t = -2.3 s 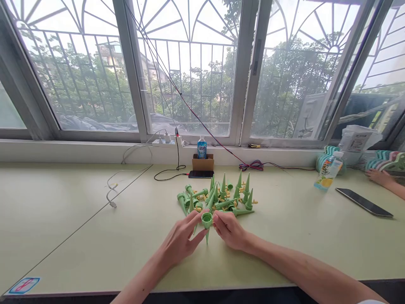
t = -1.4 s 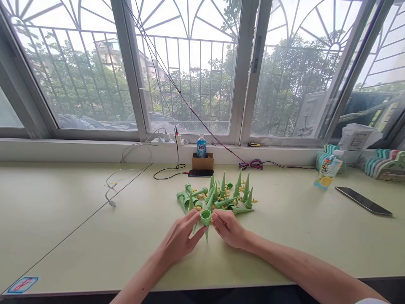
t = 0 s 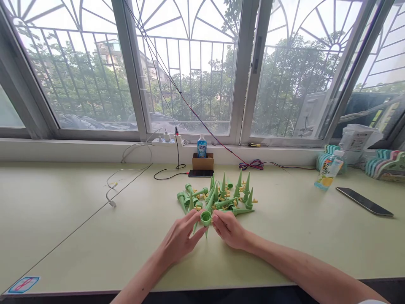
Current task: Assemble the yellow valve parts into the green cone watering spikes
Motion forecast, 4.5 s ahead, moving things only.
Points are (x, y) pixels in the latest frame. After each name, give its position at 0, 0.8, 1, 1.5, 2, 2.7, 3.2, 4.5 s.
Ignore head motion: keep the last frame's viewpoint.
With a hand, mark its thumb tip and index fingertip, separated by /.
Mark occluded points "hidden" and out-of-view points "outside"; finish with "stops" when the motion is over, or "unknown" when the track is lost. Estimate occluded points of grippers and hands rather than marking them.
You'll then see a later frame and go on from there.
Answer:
left hand: (203, 227)/(209, 213) (203, 227)/(209, 214) (203, 227)/(207, 219) (203, 227)/(209, 214) (200, 224)/(208, 218) (203, 225)/(199, 234) (204, 230)/(210, 226) (205, 230)/(209, 214)

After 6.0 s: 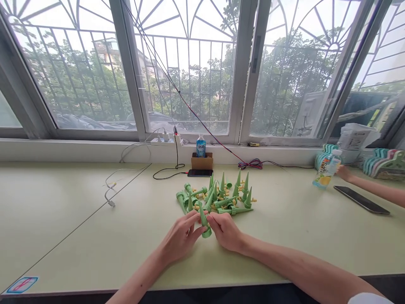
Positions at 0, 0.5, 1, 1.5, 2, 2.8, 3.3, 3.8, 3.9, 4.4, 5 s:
green cone watering spike: (204, 223) (204, 224) (201, 221) (201, 221) (201, 221) (200, 216) stops
left hand: (204, 227)/(202, 229) (204, 228)/(205, 232) (205, 224)/(208, 225) (204, 225)/(209, 225) (206, 225)/(209, 225) (203, 220)/(200, 226) (201, 219)/(196, 225) (200, 216)/(197, 218) (193, 209)/(192, 215) (187, 208)/(185, 210) (180, 201)/(180, 202)
right hand: (208, 218)/(215, 228) (208, 216)/(216, 227) (207, 225)/(213, 232) (205, 228)/(213, 232) (206, 228)/(213, 232) (207, 217)/(213, 227) (210, 214)/(217, 226) (210, 213)/(218, 225) (212, 210)/(217, 222) (216, 209)/(213, 211) (214, 211)/(213, 210)

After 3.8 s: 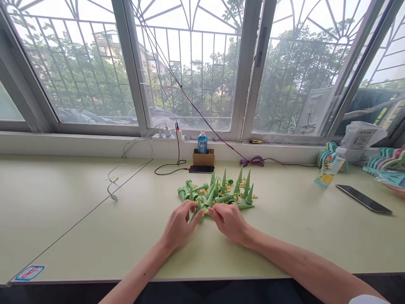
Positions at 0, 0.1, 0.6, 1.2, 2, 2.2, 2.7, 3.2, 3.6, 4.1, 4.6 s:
small yellow valve screw: hidden hidden hidden hidden hidden hidden (194, 187) (192, 179) (200, 178) (211, 207) (215, 201)
left hand: (201, 211)/(197, 213) (194, 205)/(193, 210) (188, 204)/(186, 205) (182, 196)/(181, 197) (194, 187)/(196, 186) (194, 187)/(197, 188) (193, 191)/(194, 192) (195, 178)/(194, 180) (198, 186)/(199, 185) (206, 213)/(211, 211) (205, 207)/(204, 201)
right hand: (211, 209)/(218, 221) (213, 206)/(218, 218) (216, 205)/(214, 207) (215, 207)/(213, 206) (212, 212)/(213, 214) (212, 212)/(213, 214) (212, 212)/(213, 214) (213, 211)/(213, 213) (216, 204)/(211, 203) (212, 210)/(209, 215) (216, 204)/(214, 204)

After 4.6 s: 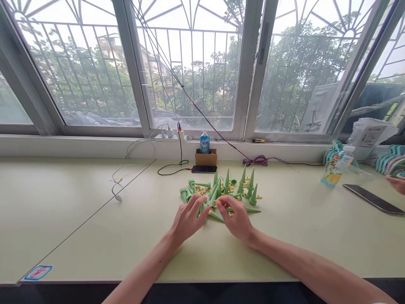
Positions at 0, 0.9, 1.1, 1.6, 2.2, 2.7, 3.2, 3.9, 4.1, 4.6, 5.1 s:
yellow valve body: hidden (213, 217) (212, 205) stops
left hand: (208, 207)/(207, 202) (214, 215)/(203, 222) (209, 207)/(209, 208) (207, 206)/(209, 203) (209, 204)/(210, 206) (208, 204)/(211, 206) (209, 206)/(211, 206) stops
right hand: (219, 204)/(217, 204) (221, 201)/(217, 201) (220, 202)/(217, 202) (220, 203)/(216, 204) (219, 204)/(215, 206) (218, 205)/(213, 206) (216, 205)/(212, 203) (215, 205)/(214, 209) (215, 205)/(215, 212) (215, 205)/(217, 213) (215, 205)/(213, 209)

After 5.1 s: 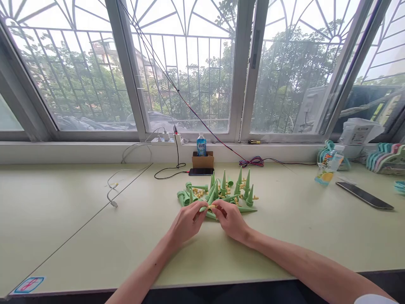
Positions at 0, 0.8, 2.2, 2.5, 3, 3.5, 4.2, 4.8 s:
right hand: (212, 207)/(211, 211) (213, 206)/(217, 220) (212, 209)/(213, 215) (213, 206)/(217, 220) stops

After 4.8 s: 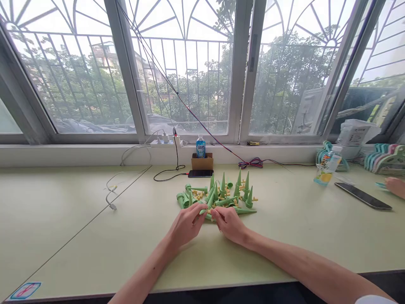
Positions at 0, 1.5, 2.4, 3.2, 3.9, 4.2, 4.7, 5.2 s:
right hand: (212, 210)/(215, 224) (213, 209)/(214, 218) (213, 209)/(217, 218) (213, 211)/(214, 216) (212, 212)/(213, 212) (213, 209)/(218, 222) (213, 210)/(215, 217) (213, 210)/(216, 218)

